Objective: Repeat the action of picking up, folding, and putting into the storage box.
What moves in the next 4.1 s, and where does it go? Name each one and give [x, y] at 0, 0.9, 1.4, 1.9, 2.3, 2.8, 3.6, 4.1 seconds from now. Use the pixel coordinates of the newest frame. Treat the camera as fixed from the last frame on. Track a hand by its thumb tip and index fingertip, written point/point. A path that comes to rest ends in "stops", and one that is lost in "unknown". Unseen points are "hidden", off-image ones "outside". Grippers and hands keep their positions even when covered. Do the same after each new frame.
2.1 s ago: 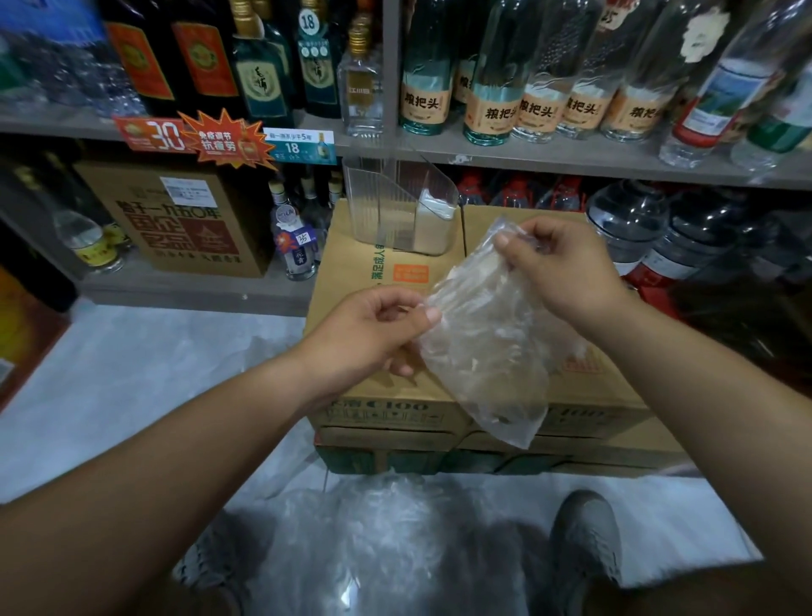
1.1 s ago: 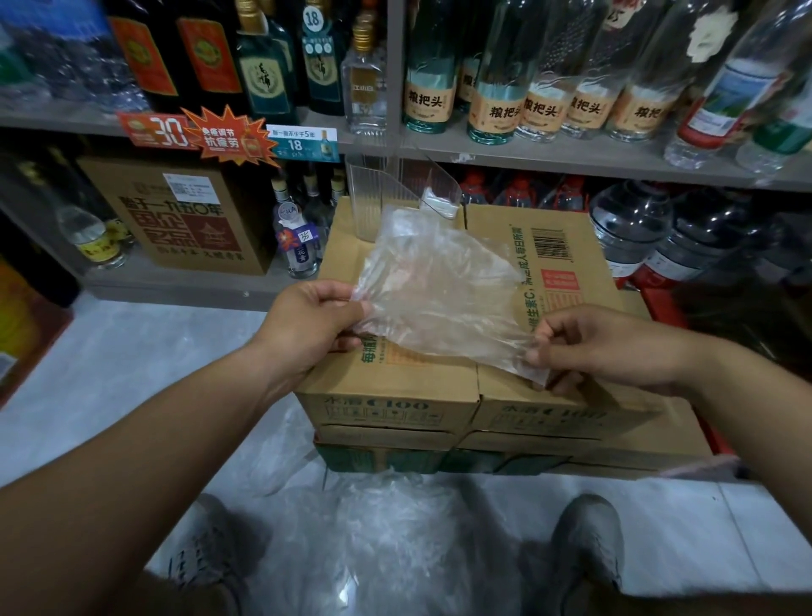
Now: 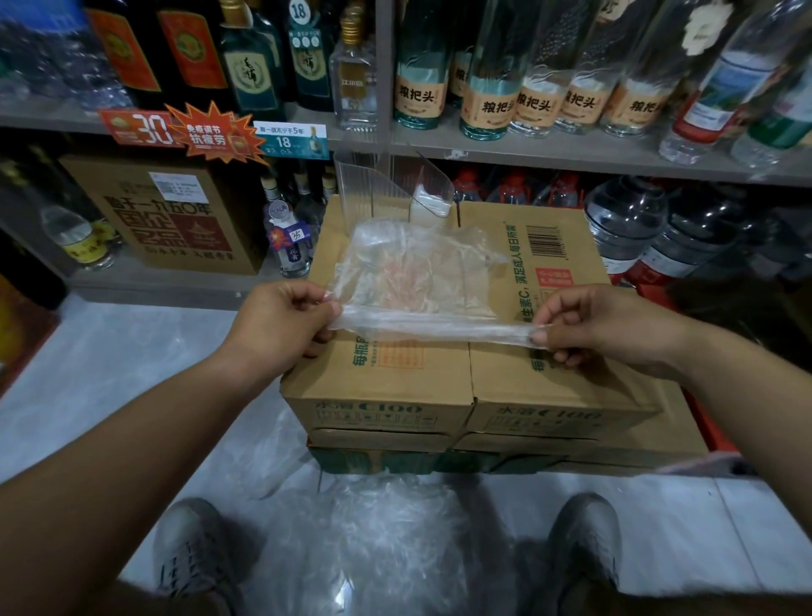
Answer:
translucent plastic bag: [416, 282] [421, 283] [426, 298] [426, 306] [413, 306] [410, 314] [402, 324] [425, 331]
left hand: [338, 302]/[338, 301] [342, 304]/[343, 306] [355, 334]/[346, 310] [361, 265]/[341, 266] [357, 253]/[354, 256] [338, 248]/[339, 262] [351, 264]/[334, 234] [384, 320]/[371, 263]
right hand: [534, 345]/[533, 337] [538, 339]/[540, 334] [523, 307]/[542, 312] [500, 258]/[501, 253] [523, 269]/[526, 263] [528, 276]/[535, 270] [445, 290]/[446, 264] [478, 312]/[489, 267]

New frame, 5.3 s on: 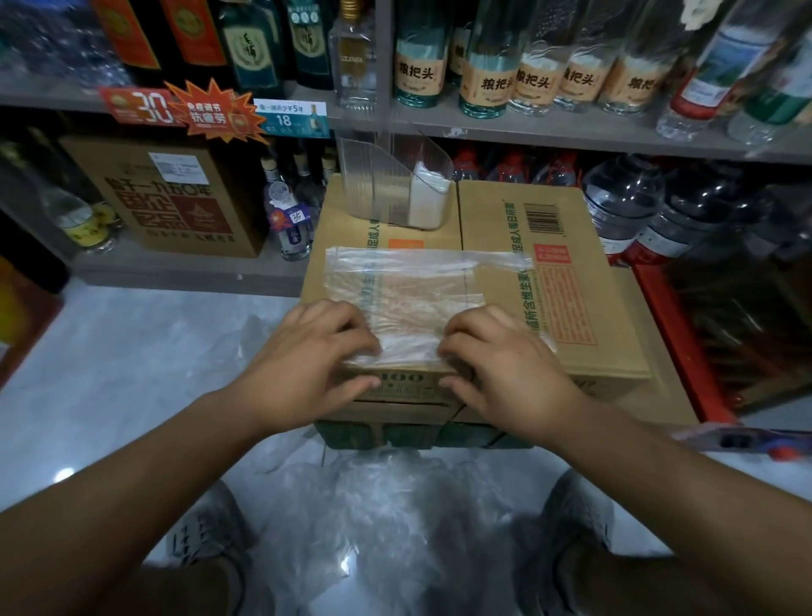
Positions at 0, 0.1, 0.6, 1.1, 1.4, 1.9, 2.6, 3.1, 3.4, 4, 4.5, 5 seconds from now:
translucent plastic bag: [412, 305] [410, 306] [388, 280] [383, 272] [393, 288] [408, 285] [406, 293] [396, 280] [396, 281] [406, 277] [406, 280] [394, 305]
left hand: [379, 380]/[378, 350] [370, 379]/[373, 354] [357, 287]/[337, 265] [339, 266]/[318, 244] [367, 272]/[355, 221] [381, 307]/[372, 261] [383, 319]/[378, 289] [345, 274]/[340, 284] [338, 265]/[327, 262] [386, 298]/[373, 252] [384, 301]/[366, 252] [356, 391]/[348, 332]
right hand: [446, 385]/[447, 357] [446, 381]/[446, 363] [442, 273]/[438, 277] [430, 250]/[423, 254] [421, 269]/[416, 268] [382, 333]/[394, 281] [432, 319]/[435, 318] [439, 271]/[444, 276] [451, 262]/[455, 273] [440, 260]/[442, 238] [414, 314]/[424, 263] [397, 360]/[402, 292]

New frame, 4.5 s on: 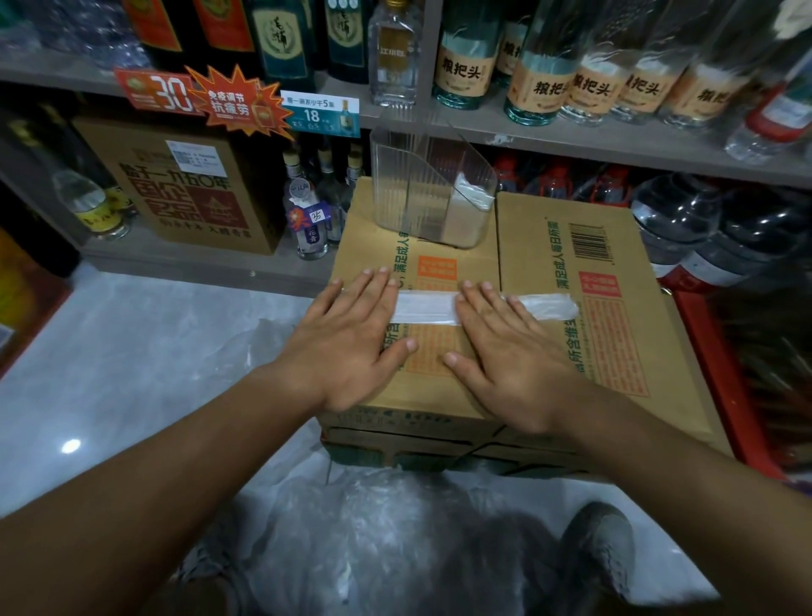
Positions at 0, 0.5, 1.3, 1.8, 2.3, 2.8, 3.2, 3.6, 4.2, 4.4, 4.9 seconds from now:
translucent plastic bag: [438, 307] [425, 339] [436, 319] [458, 310] [442, 312] [422, 328] [430, 328] [429, 329] [414, 348] [408, 348] [402, 345]
left hand: [413, 333]/[394, 271] [377, 438]/[371, 363] [438, 393]/[414, 325] [447, 348]/[431, 351] [426, 334]/[424, 321] [384, 344]/[391, 328] [414, 382]/[403, 318] [412, 395]/[396, 322] [389, 409]/[396, 376] [390, 406]/[395, 387] [404, 402]/[404, 350]
right hand: [447, 350]/[458, 287] [425, 404]/[433, 322] [434, 353]/[439, 360] [467, 293]/[461, 295] [446, 266]/[447, 264] [459, 296]/[456, 290] [462, 296]/[465, 296] [458, 296]/[467, 295] [429, 399]/[430, 369] [423, 431]/[419, 376] [422, 390]/[420, 386]

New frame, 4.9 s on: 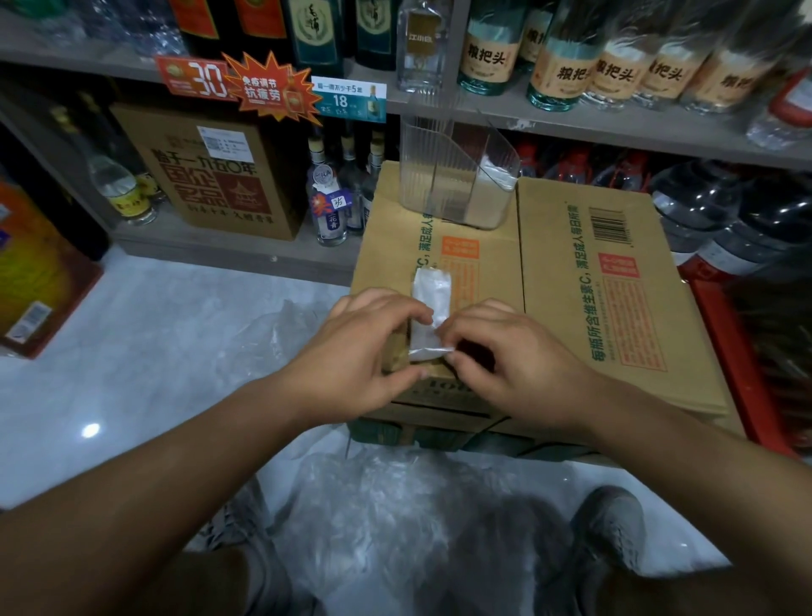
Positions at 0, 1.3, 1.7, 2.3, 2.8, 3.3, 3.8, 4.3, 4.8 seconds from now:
translucent plastic bag: [430, 315] [424, 353] [428, 348] [472, 303] [542, 128] [497, 175] [491, 183] stops
left hand: [433, 368]/[432, 321] [412, 387]/[419, 344] [412, 363]/[419, 349] [454, 316]/[465, 303] [424, 226]/[412, 200] [462, 124]/[416, 126] [453, 130]/[421, 135] [457, 131]/[430, 137] [454, 134]/[430, 139]
right hand: [449, 357]/[447, 355] [439, 340]/[430, 332] [432, 388]/[435, 352] [476, 312]/[473, 307] [557, 116]/[554, 117] [509, 164]/[507, 158] [497, 171]/[497, 177] [506, 170]/[493, 159] [485, 211]/[497, 179]

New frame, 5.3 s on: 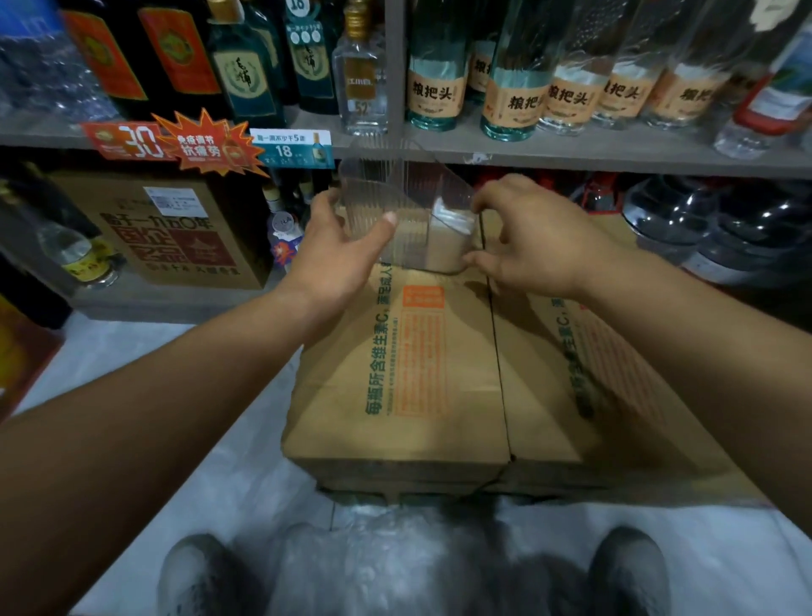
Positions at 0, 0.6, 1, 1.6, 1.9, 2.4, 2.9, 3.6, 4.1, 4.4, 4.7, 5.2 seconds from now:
translucent plastic bag: hidden outside outside outside outside hidden [487, 428] [503, 341] [508, 346] [461, 336] [455, 348] [449, 373]
left hand: [398, 212]/[353, 196] [428, 603]/[414, 606] [371, 573]/[351, 533] [367, 539]/[367, 548] [379, 555]/[367, 554] [480, 358]/[402, 356] [449, 269]/[440, 270] [411, 250]/[412, 259] [409, 321]/[398, 317] [374, 317]/[364, 321] [360, 318]/[351, 323] [353, 381]/[329, 379]
right hand: [466, 256]/[473, 207] outside [439, 582]/[437, 535] [437, 554]/[442, 559] [459, 541]/[461, 542] [478, 385]/[501, 389] [459, 273]/[462, 263] [551, 203]/[551, 228] [538, 201]/[558, 189] [503, 403]/[515, 395] [506, 436]/[523, 435] [563, 413]/[573, 392]

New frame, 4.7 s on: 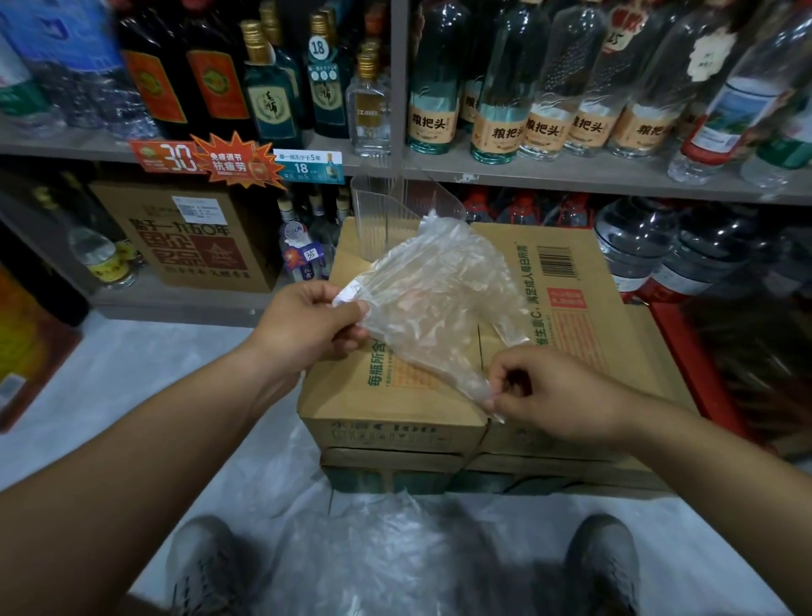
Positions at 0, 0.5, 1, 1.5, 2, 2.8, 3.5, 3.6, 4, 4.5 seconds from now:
translucent plastic bag: [438, 305] [431, 325] [436, 323] [416, 335] [421, 332] [423, 341] [427, 339] [435, 337] [424, 336] [433, 342]
left hand: [366, 306]/[358, 311] [358, 359]/[338, 357] [378, 289]/[360, 289] [364, 286]/[363, 297] [358, 270]/[360, 273] [383, 307]/[373, 295] [401, 337]/[384, 288] [400, 336]/[384, 288] [367, 316]/[368, 282] [371, 366]/[370, 322]
right hand: [484, 405]/[498, 402] [531, 387]/[541, 371] [518, 297]/[521, 298] [535, 303]/[536, 305] [545, 293]/[545, 293] [475, 302]/[476, 291] [461, 328]/[476, 287] [473, 329]/[491, 285] [482, 325]/[483, 290] [464, 428]/[471, 359]

